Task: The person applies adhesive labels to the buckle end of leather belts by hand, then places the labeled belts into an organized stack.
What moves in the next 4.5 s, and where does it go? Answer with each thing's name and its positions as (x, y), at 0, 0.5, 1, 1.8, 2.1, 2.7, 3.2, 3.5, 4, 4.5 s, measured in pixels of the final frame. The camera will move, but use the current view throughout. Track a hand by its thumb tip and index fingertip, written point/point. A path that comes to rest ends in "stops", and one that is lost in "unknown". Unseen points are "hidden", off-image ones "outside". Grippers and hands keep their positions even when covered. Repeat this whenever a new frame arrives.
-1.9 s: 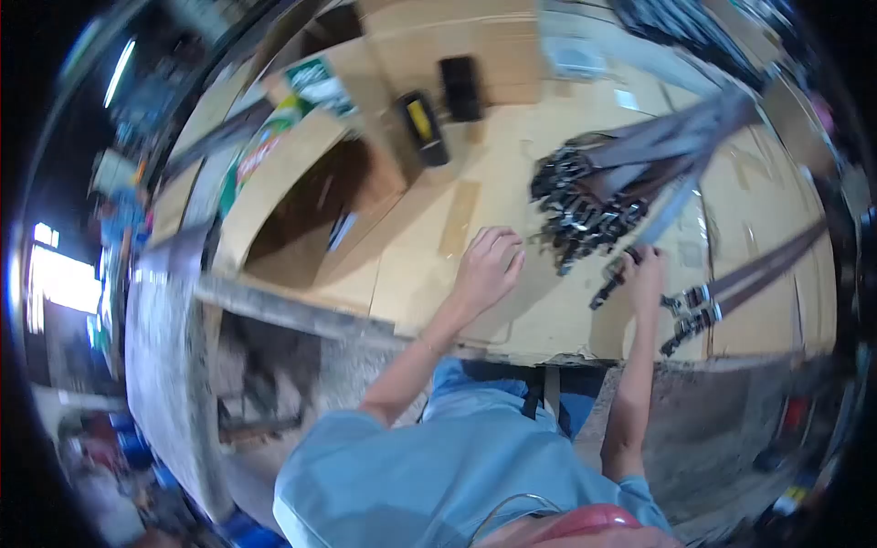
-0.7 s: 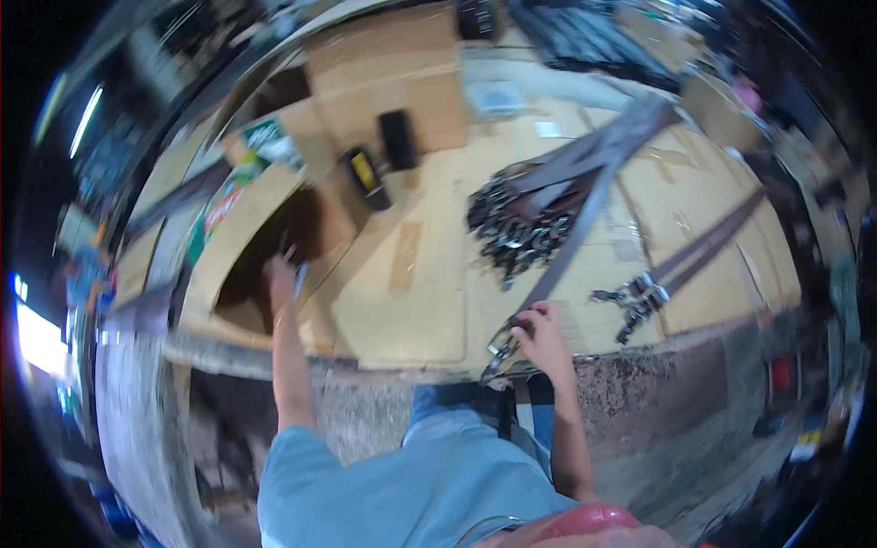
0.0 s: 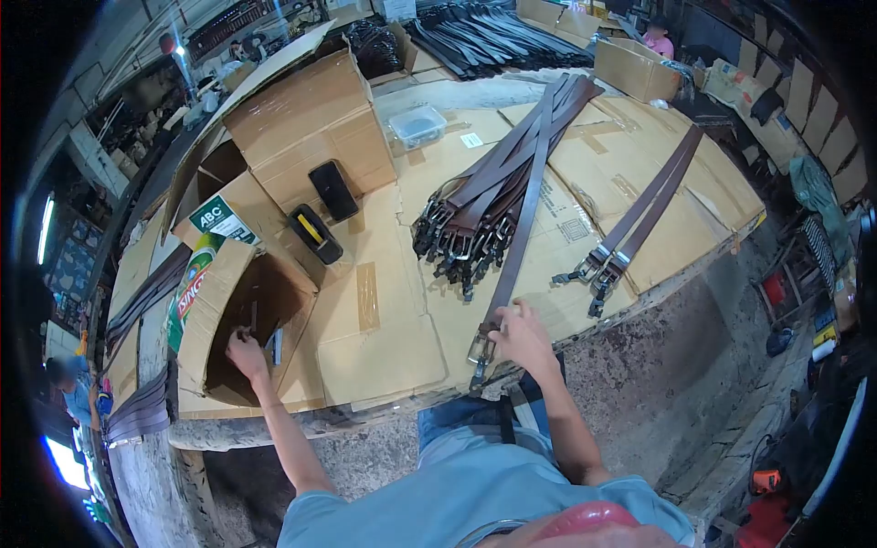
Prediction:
brown leather belt with metal buckle: (529, 208) (527, 205) (529, 222) (527, 251) (525, 255) stops
small pale blue label: hidden (482, 377) (537, 309) (504, 321) (503, 323) (503, 324) (506, 326) (514, 327) (511, 329) (516, 334)
left hand: (245, 335)/(243, 332) (491, 363)/(496, 360) (511, 331)/(491, 307) (505, 323)/(509, 325) (503, 325)/(506, 328) (504, 326)/(506, 328) (505, 326)/(496, 314) (509, 331)/(503, 328) (506, 330)/(497, 319) (512, 333)/(510, 330)
right hand: (492, 334)/(496, 315) (503, 350)/(494, 342) (559, 318)/(556, 314) (520, 324)/(520, 325) (518, 326)/(519, 327) (518, 327)/(519, 328) (518, 330)/(527, 326) (520, 331)/(530, 329) stops

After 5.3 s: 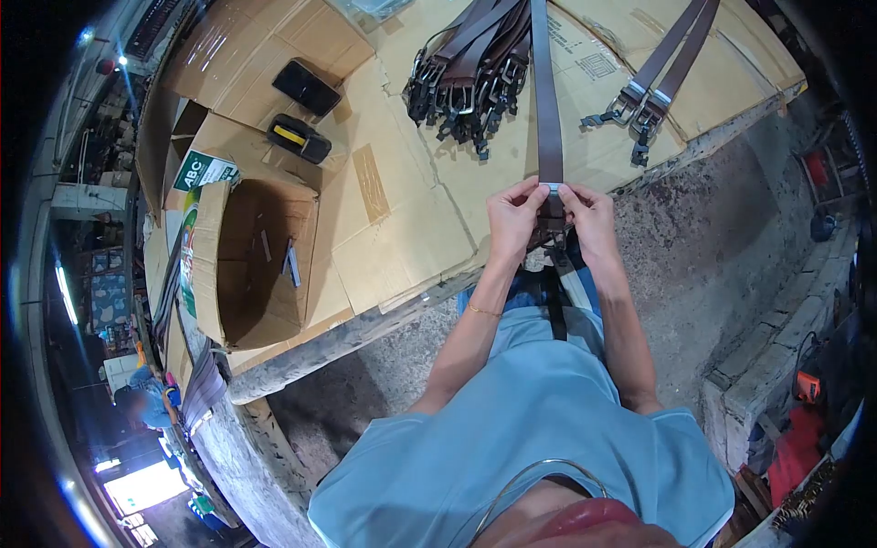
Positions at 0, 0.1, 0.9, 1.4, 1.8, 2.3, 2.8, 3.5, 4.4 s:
brown leather belt with metal buckle: (545, 96) (545, 95) (564, 95) (569, 100) (568, 104) (559, 84) (530, 47) (510, 27) (516, 40)
left hand: (543, 188)/(540, 181) (542, 188)/(539, 180) (541, 213)/(525, 185) (553, 189)/(552, 188) (554, 192)/(552, 188) (559, 188)/(553, 155) (563, 186)/(565, 165) (570, 183)/(571, 155) (554, 191)/(557, 169)
right hand: (561, 188)/(555, 186) (560, 189)/(557, 186) (559, 190)/(554, 192) (568, 191)/(563, 187) (567, 193)/(574, 182) (566, 184)/(579, 175) (308, 138)/(317, 134) (292, 142)/(298, 143) (312, 150)/(305, 146)

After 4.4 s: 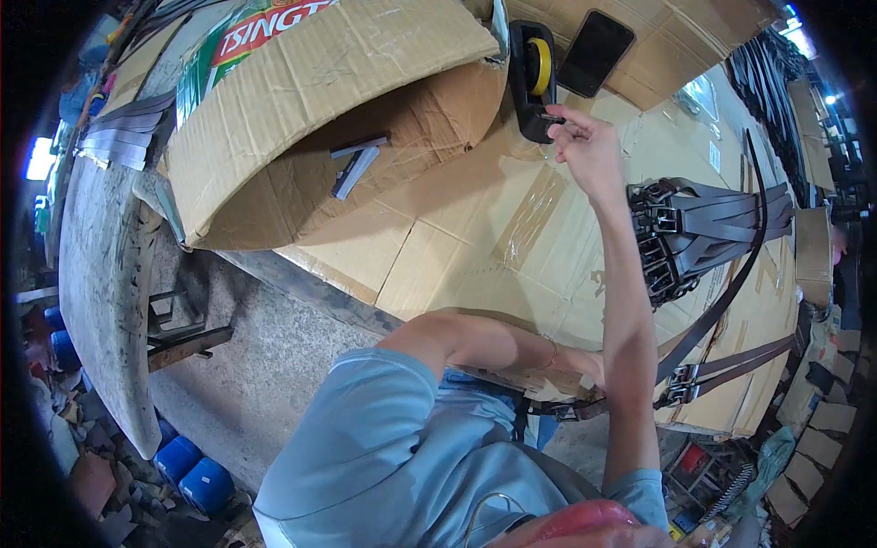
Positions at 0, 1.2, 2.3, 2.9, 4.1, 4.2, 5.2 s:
brown leather belt with metal buckle: (718, 304) (717, 309) (668, 372) (665, 365) (649, 353) stops
left hand: (609, 391)/(624, 377) (624, 381)/(632, 372) (615, 400)/(635, 380) (625, 400)/(642, 375) (628, 387)/(638, 357) stops
right hand: (553, 132)/(549, 112) (559, 163)/(553, 121) (628, 438)/(624, 432) (631, 430)/(631, 418) (628, 397)/(630, 392) stops

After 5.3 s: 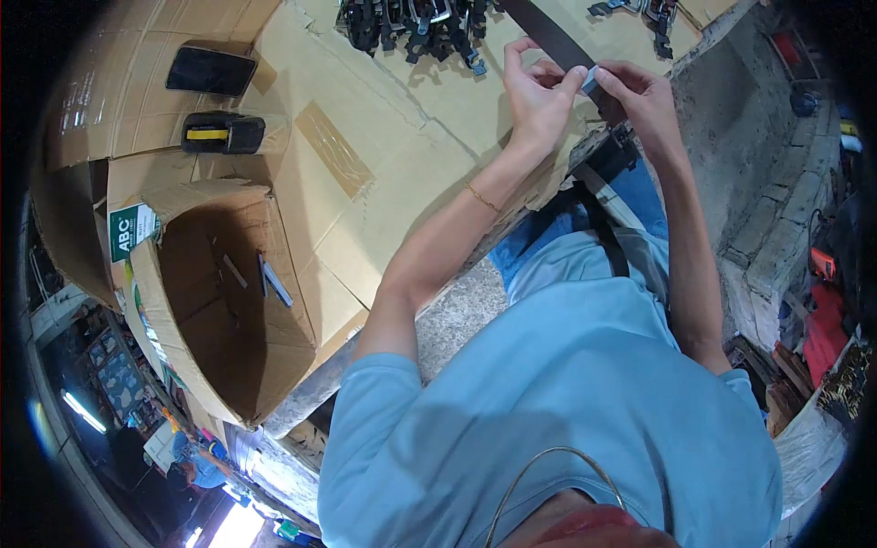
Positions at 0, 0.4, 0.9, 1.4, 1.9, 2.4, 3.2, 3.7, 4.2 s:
brown leather belt with metal buckle: (540, 27) (538, 26) (539, 26) (544, 19) outside outside outside outside outside
small pale blue label: (589, 81) (591, 81) (591, 81) (597, 81) (594, 97) (603, 100) (616, 112) (620, 128) (631, 125)
left hand: (583, 73)/(543, 45) (584, 72)/(545, 44) (582, 75)/(545, 45) (588, 78)/(552, 47) (590, 83)/(555, 47) (598, 88)/(566, 51) (620, 105)/(610, 82) (597, 150)/(624, 139) (607, 145)/(631, 133)
right hand: (601, 73)/(594, 70) (604, 74)/(604, 74) (603, 76)/(600, 67) (592, 89)/(595, 83) (605, 93)/(606, 89) (616, 102)/(607, 91) (642, 72)/(616, 79) (618, 60)/(614, 66) (626, 55)/(626, 67)

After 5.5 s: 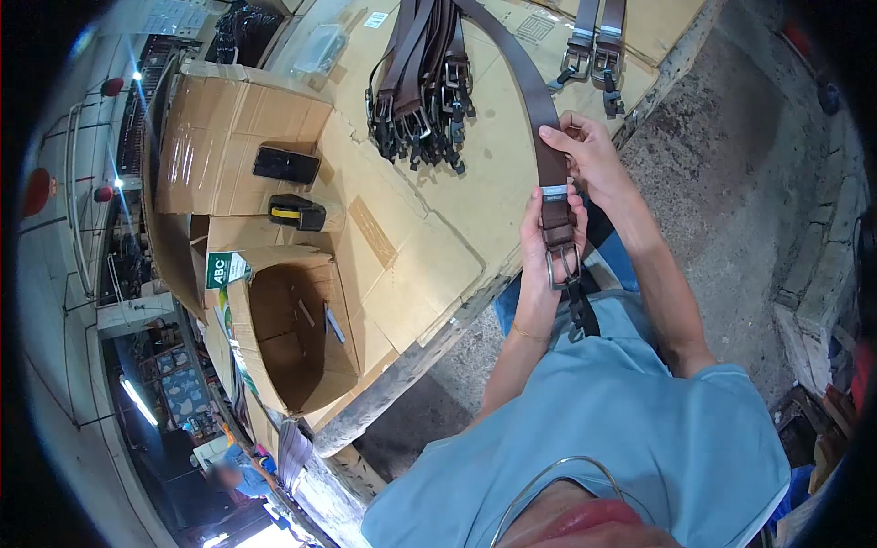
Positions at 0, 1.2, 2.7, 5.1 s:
brown leather belt with metal buckle: (532, 85) (531, 91) (536, 83) (574, 3)
small pale blue label: (554, 192) (562, 213) (570, 204) (545, 161)
left hand: (528, 188)/(565, 188) (529, 200)/(578, 208) (539, 194)/(581, 191) (548, 161)/(531, 125)
right hand: (543, 129)/(558, 138) (542, 135)/(551, 141) (551, 121)/(560, 128) outside

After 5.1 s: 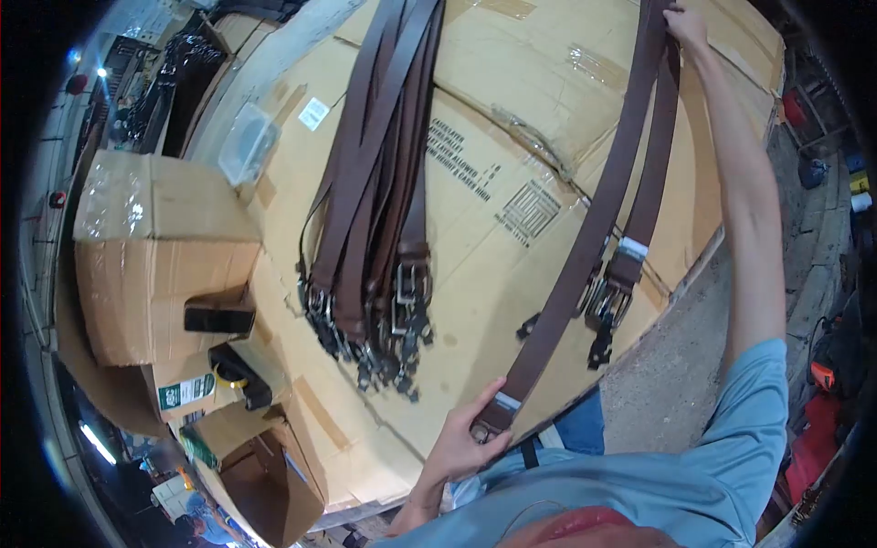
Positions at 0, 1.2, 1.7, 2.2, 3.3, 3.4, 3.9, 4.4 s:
brown leather belt with metal buckle: (606, 205) (629, 145) (628, 152) (633, 172) (636, 183) (647, 170) stops
small pale blue label: (507, 403) (593, 223) (596, 224) (597, 232) stops
brown leather belt with metal buckle: (380, 123) (380, 123) (380, 123) (380, 123) (380, 123) (380, 123) (356, 161) (393, 218)
left hand: (510, 438)/(499, 381) (597, 266)/(593, 224) (583, 266)/(586, 237) (583, 277)/(583, 250) (580, 276)/(582, 251) (534, 277)/(527, 249) (326, 312)/(306, 303) (389, 451)/(371, 439)
right hand: (669, 22)/(668, 20) (665, 62)/(675, 52) (669, 60)/(675, 52) (668, 207)/(672, 190) (652, 267)/(658, 250) (658, 266)/(666, 246) (655, 266)/(657, 251) (638, 340)/(647, 318)

